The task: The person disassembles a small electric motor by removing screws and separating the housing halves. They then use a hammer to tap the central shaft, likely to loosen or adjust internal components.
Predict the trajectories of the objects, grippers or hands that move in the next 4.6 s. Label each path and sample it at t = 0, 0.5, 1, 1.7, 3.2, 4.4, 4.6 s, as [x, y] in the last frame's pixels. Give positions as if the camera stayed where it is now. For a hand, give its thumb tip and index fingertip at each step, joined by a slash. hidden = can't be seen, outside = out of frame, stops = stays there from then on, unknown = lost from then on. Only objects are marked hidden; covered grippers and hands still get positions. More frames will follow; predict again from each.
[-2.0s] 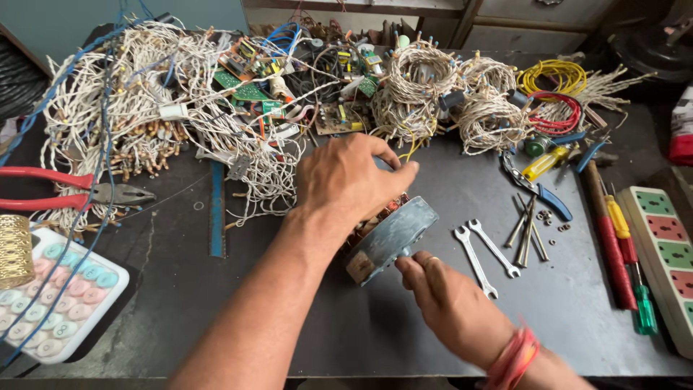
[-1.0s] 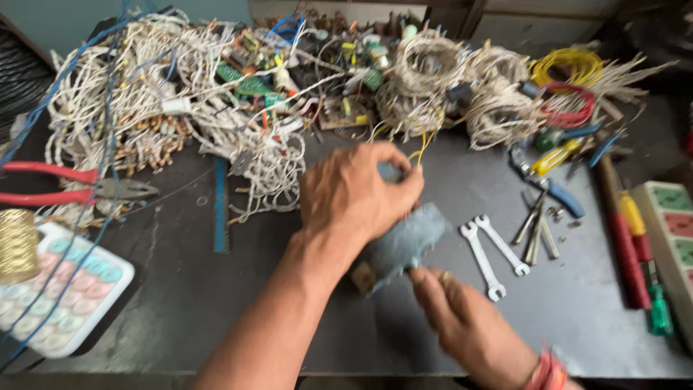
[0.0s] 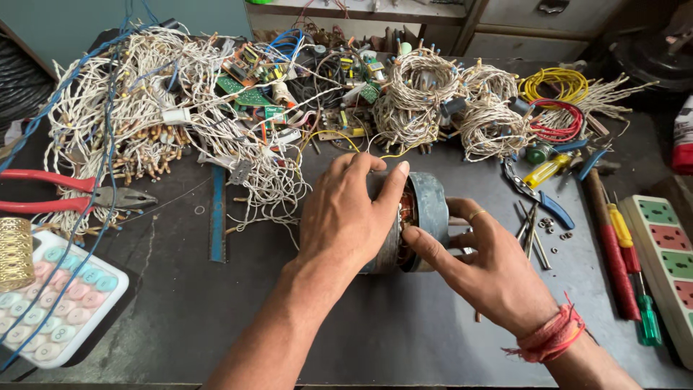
blue-grey electric motor: [403, 223] [393, 214] [390, 216] [391, 222] [394, 240] [389, 245] [390, 245]
left hand: [403, 170]/[377, 170] [406, 268]/[350, 164] [360, 275]/[337, 154] [381, 290]/[359, 170] [403, 302]/[375, 169] [387, 204]/[382, 188] [390, 204]/[385, 188]
right hand: [414, 240]/[433, 210] [426, 222]/[445, 188] [441, 203]/[438, 206] [429, 225]/[441, 187] [397, 308]/[421, 177] [391, 302]/[411, 186] [399, 313]/[421, 191]

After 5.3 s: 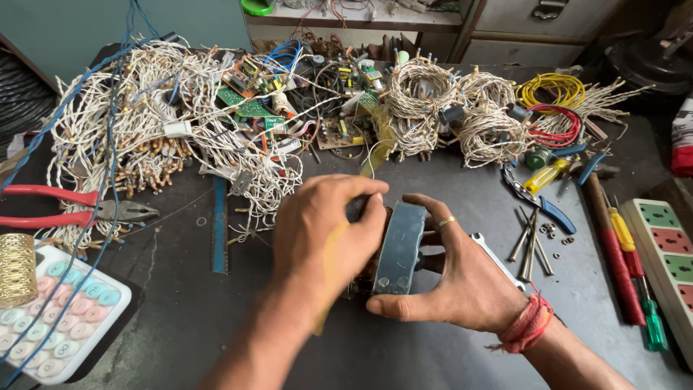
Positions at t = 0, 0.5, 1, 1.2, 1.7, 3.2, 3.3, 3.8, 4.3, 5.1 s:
blue-grey electric motor: [384, 248] [380, 250] [383, 249] [378, 246] [377, 247] [378, 245] [378, 244] [376, 245] [375, 243] [368, 242]
left hand: [381, 197]/[378, 186] [380, 194]/[378, 185] [379, 192]/[378, 183] [376, 190]/[375, 181] [375, 190]/[373, 179] [378, 188]/[376, 177] [377, 187]/[375, 177] [377, 188]/[373, 178] [373, 190]/[371, 179] [363, 181]/[363, 171]
right hand: [385, 310]/[409, 195] [436, 271]/[418, 238] [429, 268]/[419, 256] [439, 268]/[429, 255] [441, 273]/[431, 260] [444, 275]/[441, 266] [452, 281]/[459, 272] [539, 243]/[549, 225] [371, 319]/[402, 179] [373, 305]/[394, 184]

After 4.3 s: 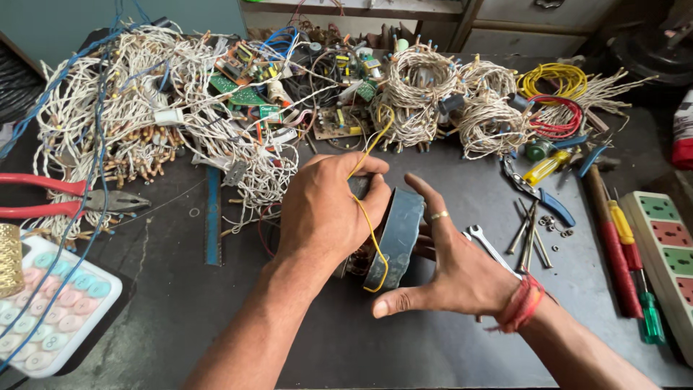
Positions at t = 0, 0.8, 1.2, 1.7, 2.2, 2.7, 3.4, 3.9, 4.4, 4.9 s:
blue-grey electric motor: [381, 236] [374, 235] [374, 237] [376, 238] [380, 246] [404, 199] [396, 190] [410, 201] [420, 204] [421, 210]
left hand: [379, 181]/[378, 170] [370, 172]/[370, 161] [367, 171]/[369, 162] [365, 173]/[367, 167] [389, 188]/[382, 170] [437, 250]/[368, 171] [401, 224]/[362, 198] [400, 181]/[368, 199] [407, 182]/[376, 183] [421, 183]/[373, 200]
right hand: [378, 313]/[409, 170] [380, 299]/[402, 175] [388, 302]/[403, 173] [399, 307]/[412, 174] [453, 188]/[395, 216] [519, 170]/[453, 184] [522, 160]/[437, 165] [470, 125]/[428, 153] [469, 144]/[453, 155] [468, 148]/[425, 177]

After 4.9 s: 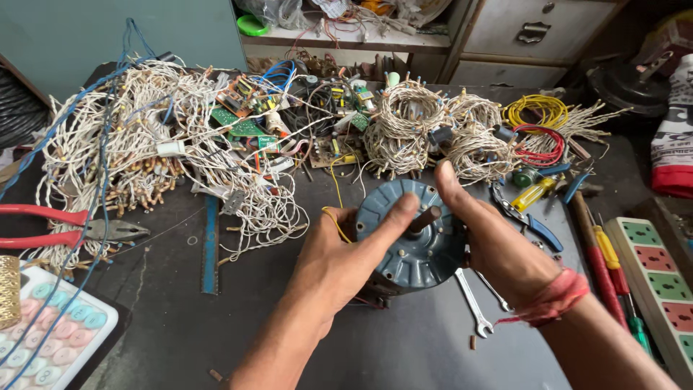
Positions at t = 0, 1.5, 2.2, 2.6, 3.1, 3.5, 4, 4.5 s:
blue-grey electric motor: [409, 238] [407, 249] [410, 254] [404, 255] [402, 253] [399, 257] [389, 258] [387, 258]
left hand: [408, 214]/[364, 228] [428, 215]/[404, 233] [432, 224]/[357, 230] [430, 212]/[352, 228] [411, 210]/[383, 234] [415, 203]/[399, 223] [384, 196]/[373, 238] [343, 183]/[372, 207]
right hand: [450, 180]/[412, 206] [447, 230]/[429, 205] [449, 227]/[436, 222] [443, 219]/[432, 217] [441, 203]/[407, 216] [435, 209]/[406, 217] [423, 189]/[397, 217] [416, 208]/[407, 218]

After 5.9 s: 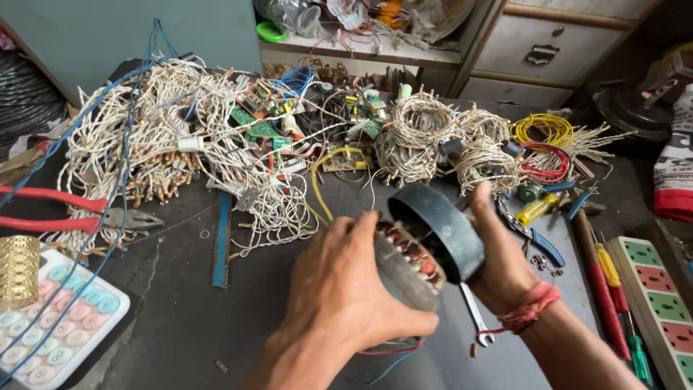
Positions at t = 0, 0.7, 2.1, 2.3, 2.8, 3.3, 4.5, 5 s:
blue-grey electric motor: [420, 251] [403, 267] [400, 246] [402, 255] [396, 257] [392, 259] [404, 271] [411, 270]
left hand: [419, 323]/[366, 217] [395, 338]/[361, 237] [412, 306]/[356, 211] [374, 232]/[324, 207] [383, 211]/[359, 223] [361, 217]/[356, 225] [421, 245]/[363, 258] [427, 232]/[374, 254]
right hand: [488, 190]/[425, 217] [461, 212]/[413, 227] [389, 291]/[408, 206] [470, 195]/[463, 196] [420, 226]/[419, 230] [413, 227]/[440, 216] [441, 255]/[440, 239] [438, 246]/[437, 239]

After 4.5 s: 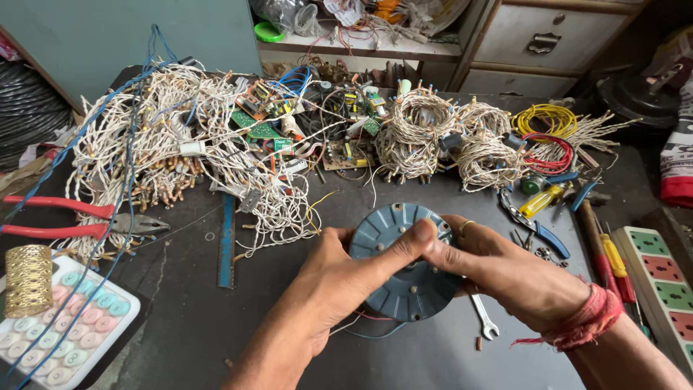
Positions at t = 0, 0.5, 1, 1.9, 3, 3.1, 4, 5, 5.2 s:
hammer with red-wrapped wooden handle: [598, 255] [598, 255] [598, 255] [598, 255] [598, 255] [598, 255] [599, 265] [645, 209] [600, 197]
left hand: [417, 235]/[363, 250] [423, 222]/[373, 245] [420, 227]/[366, 247] [382, 228]/[348, 217] [379, 218]/[361, 211] [378, 217]/[354, 206] [438, 311]/[368, 194] [426, 312]/[367, 193] [423, 312]/[368, 194]
right hand: [440, 245]/[440, 228] [436, 236]/[437, 229] [437, 236]/[434, 224] [437, 224]/[424, 236] [428, 222]/[415, 234] [453, 208]/[433, 217] [599, 223]/[608, 224] [639, 218]/[644, 221] [616, 215]/[608, 226]

